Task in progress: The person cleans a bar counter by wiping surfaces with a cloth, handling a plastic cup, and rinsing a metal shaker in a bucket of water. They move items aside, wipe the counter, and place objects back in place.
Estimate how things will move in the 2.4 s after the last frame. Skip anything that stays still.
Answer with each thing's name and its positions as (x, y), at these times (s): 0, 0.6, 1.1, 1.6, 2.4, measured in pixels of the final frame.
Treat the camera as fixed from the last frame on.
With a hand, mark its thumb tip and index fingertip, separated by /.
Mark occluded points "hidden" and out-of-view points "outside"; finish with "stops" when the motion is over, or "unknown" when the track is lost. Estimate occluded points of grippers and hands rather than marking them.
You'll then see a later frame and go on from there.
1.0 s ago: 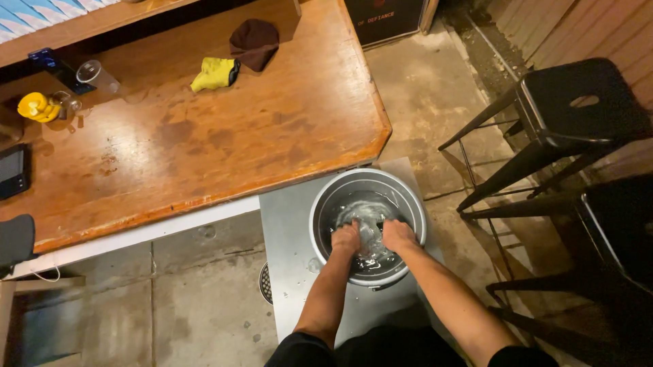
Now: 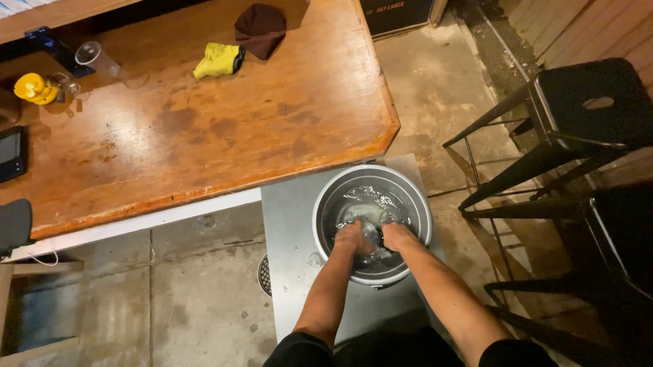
metal shaker with dark top: (371, 232) (374, 209) (374, 225) (369, 211) (370, 216)
left hand: (372, 251)/(357, 220) (370, 230)/(364, 196) (360, 235)/(351, 209) (368, 234)/(360, 198) (365, 237)/(348, 204)
right hand: (388, 235)/(383, 229) (388, 205)/(391, 191) (389, 221)/(388, 212) (384, 209)/(386, 192) (386, 220)/(393, 204)

